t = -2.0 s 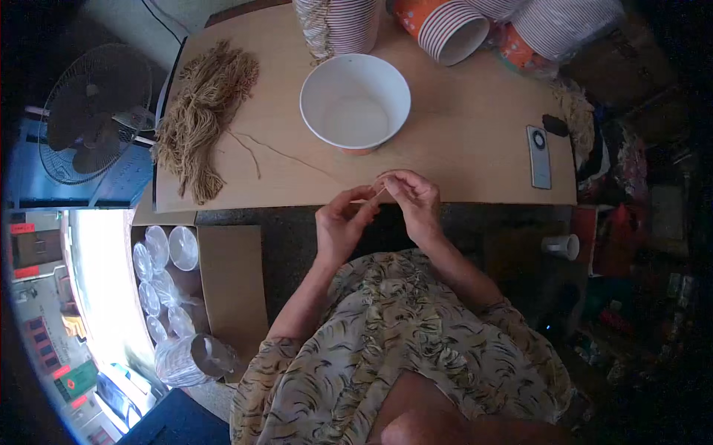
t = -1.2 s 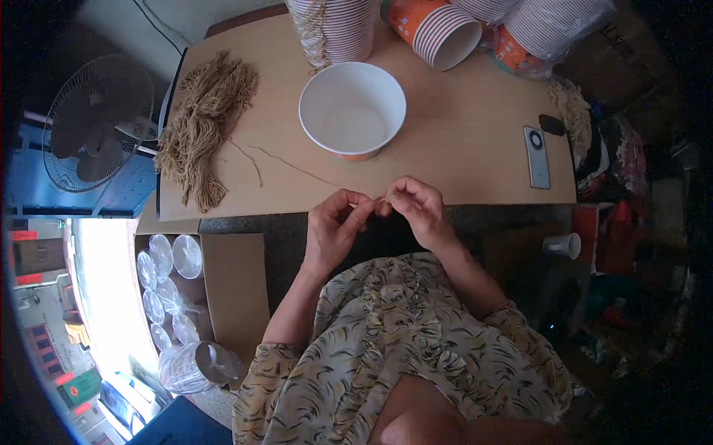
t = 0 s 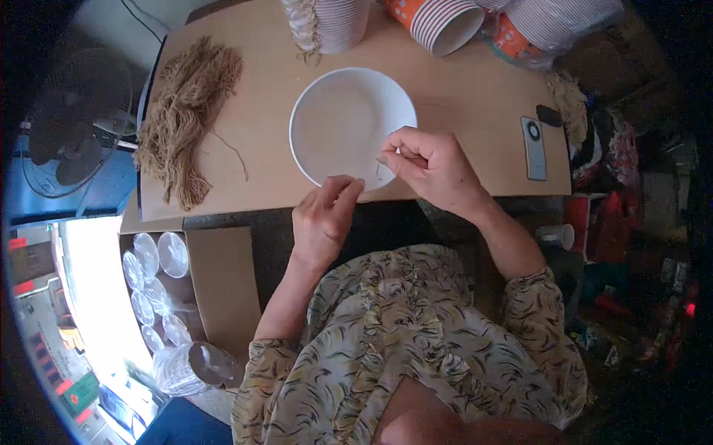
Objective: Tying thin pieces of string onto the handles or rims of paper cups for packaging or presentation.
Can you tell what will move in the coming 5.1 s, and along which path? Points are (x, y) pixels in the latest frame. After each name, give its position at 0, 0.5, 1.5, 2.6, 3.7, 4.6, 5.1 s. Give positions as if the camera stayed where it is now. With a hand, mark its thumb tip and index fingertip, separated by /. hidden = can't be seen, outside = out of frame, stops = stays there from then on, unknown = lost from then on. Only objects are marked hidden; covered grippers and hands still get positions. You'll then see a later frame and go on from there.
orange paper cup with white interior: (352, 128) (361, 139) (366, 121) (339, 91) (348, 95) stops
single piece of tan twine: (382, 162) (385, 175) (378, 179) (383, 157) (415, 140) (401, 147) (390, 143)
left hand: (347, 202)/(358, 183) (349, 212)/(362, 193) (352, 197)/(366, 180) (330, 147)/(347, 138) (401, 137)/(402, 149) (386, 153)/(393, 144) (385, 155)/(382, 142)
right hand: (384, 159)/(391, 159) (387, 170)/(393, 169) (385, 175)/(389, 171) (400, 184)/(401, 184) (429, 144)/(428, 140) (412, 129)/(410, 136) (398, 136)/(399, 142)

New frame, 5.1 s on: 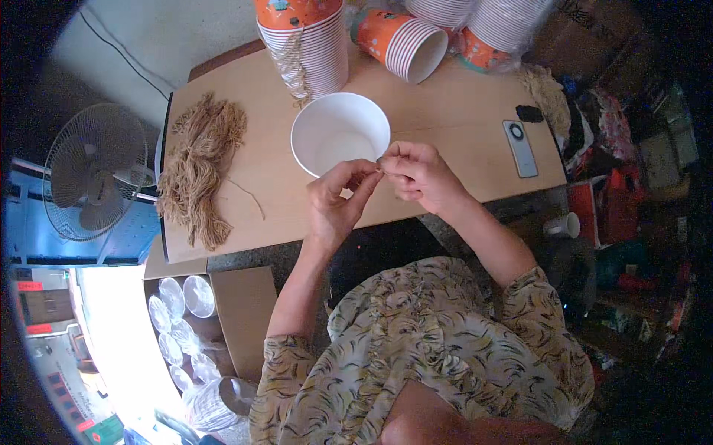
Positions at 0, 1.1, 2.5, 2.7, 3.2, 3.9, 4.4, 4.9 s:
right hand: (385, 160)/(387, 166) (390, 172)/(390, 170) (388, 176)/(386, 177) (387, 181)/(387, 179) (398, 164)/(389, 172) (393, 165)/(391, 172) unknown

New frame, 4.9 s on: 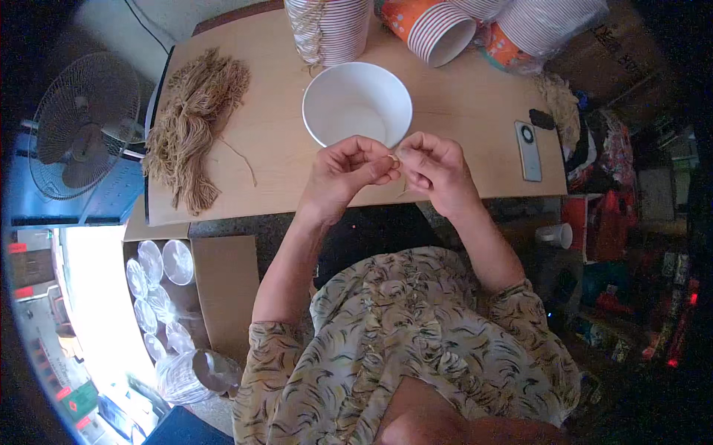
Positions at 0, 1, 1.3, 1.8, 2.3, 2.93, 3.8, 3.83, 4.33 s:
single piece of tan twine: (396, 160) (394, 157) (393, 158) (396, 154) (399, 148) (417, 163) stops
left hand: (385, 161)/(388, 155) (380, 159)/(379, 157) (382, 161)/(382, 158) (381, 162)/(385, 150) (391, 161)/(393, 154) (385, 171)/(385, 164) (331, 155)/(330, 133) (331, 154)/(331, 136) (362, 157)/(360, 145)
right hand: (404, 152)/(402, 156) (411, 144)/(400, 153) (399, 153)/(395, 156) (408, 145)/(401, 147) (406, 143)/(401, 145) (444, 167)/(443, 165) (535, 257)/(532, 235) (528, 260)/(526, 237) (525, 280)/(533, 260)

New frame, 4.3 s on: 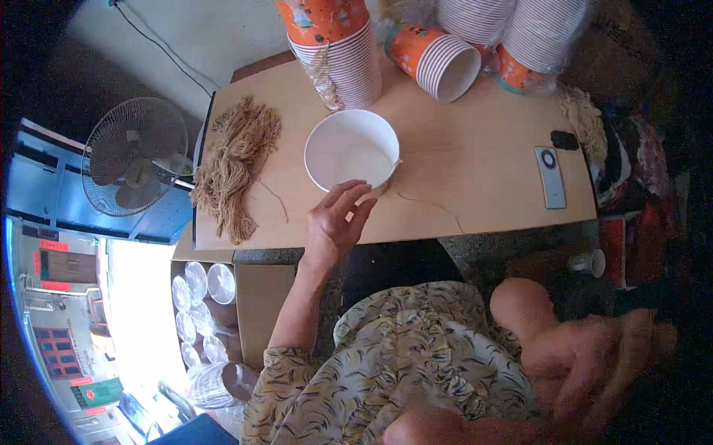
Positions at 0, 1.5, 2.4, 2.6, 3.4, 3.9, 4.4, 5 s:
orange paper cup with white interior: (352, 152) (344, 156) (373, 149) (363, 154) (350, 155) (345, 146) stops
single piece of tan twine: (421, 200) (421, 200) (421, 200) (421, 200) (396, 88) (364, 145) (385, 167) (379, 184)
left hand: (371, 198)/(369, 187) (301, 190)/(303, 170) (326, 186)/(331, 167) (320, 183)/(326, 167) (342, 201)/(347, 194) (364, 190)/(391, 187) (390, 232)/(395, 234) (373, 238)/(377, 238)
right hand: (462, 316)/(480, 297) (585, 322)/(614, 305) (579, 312)/(604, 236) (503, 159)/(494, 114) (416, 89)/(403, 93) (407, 150)/(390, 150) (406, 182)/(395, 173) (384, 238)/(384, 225)

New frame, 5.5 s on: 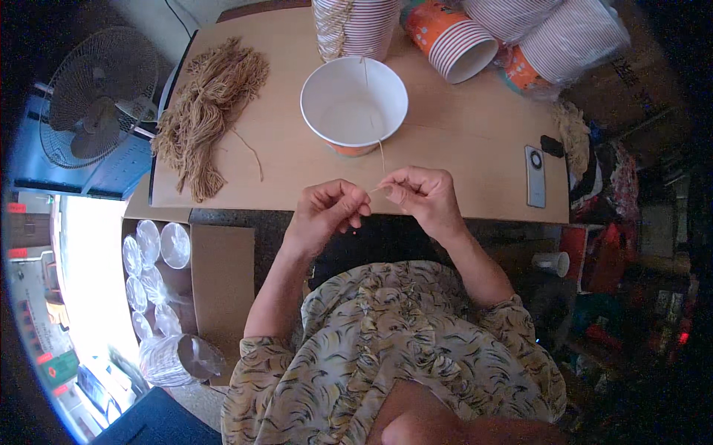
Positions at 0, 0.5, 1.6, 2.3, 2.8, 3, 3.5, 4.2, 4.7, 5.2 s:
orange paper cup with white interior: (354, 105) (354, 105) (353, 145) (354, 144) (343, 130) (345, 125) (350, 125) (374, 124) (379, 111) (371, 116)
single piece of tan twine: (381, 149) (384, 146) (356, 149) (357, 149) (356, 137) (346, 138) (350, 137) (385, 135) (394, 105) (383, 152)
left hand: (359, 191)/(364, 204) (349, 180)/(352, 184) (342, 207)/(350, 195) (342, 207)/(352, 193) (345, 190)/(364, 178) (350, 181)/(367, 169) (352, 180)/(365, 169) (362, 167)/(359, 169) (371, 145)/(376, 139) (372, 149)/(383, 140)
right hand: (386, 187)/(383, 186) (394, 166)/(391, 164) (379, 177)/(386, 176) (378, 181)/(384, 181) (382, 160)/(380, 157) (392, 180)/(391, 174) (375, 180)/(372, 181) (392, 150)/(394, 151) (381, 159)/(386, 155) (395, 139)/(400, 146)

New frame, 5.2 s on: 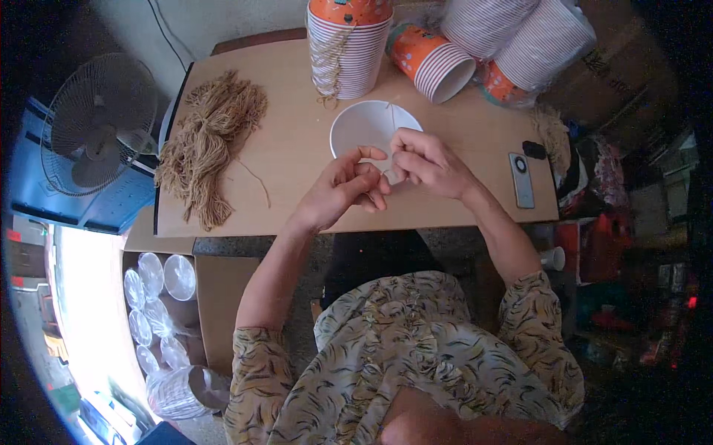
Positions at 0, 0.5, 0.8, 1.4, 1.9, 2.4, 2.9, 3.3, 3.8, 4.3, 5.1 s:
orange paper cup with white interior: (374, 139) (371, 152) (372, 150) (372, 147) (379, 151) (380, 153) (380, 153) (379, 154) (379, 157) (386, 152) (389, 152)
single piece of tan twine: (387, 170) (386, 174) (384, 164) (376, 158) (374, 158) (373, 169) (369, 169) (376, 177) (381, 157) (382, 168) (384, 173)
left hand: (376, 169)/(384, 160) (372, 179)/(381, 190) (366, 169)/(373, 171) (363, 167)/(365, 167) (369, 169)/(367, 161) (369, 173)/(366, 168) (366, 177)/(363, 165) (370, 181)/(369, 171) (364, 172)/(363, 175) (371, 173)/(370, 175) (380, 177)/(380, 175)
right hand: (396, 158)/(401, 164) (398, 171)/(400, 170) (395, 162)/(393, 164) (389, 151)/(388, 154) (376, 154)/(377, 160) (375, 163)/(378, 171) (374, 167)/(377, 175) (375, 171)/(380, 177) (392, 153)/(388, 160) (380, 187)/(386, 176) (391, 175)/(391, 177)

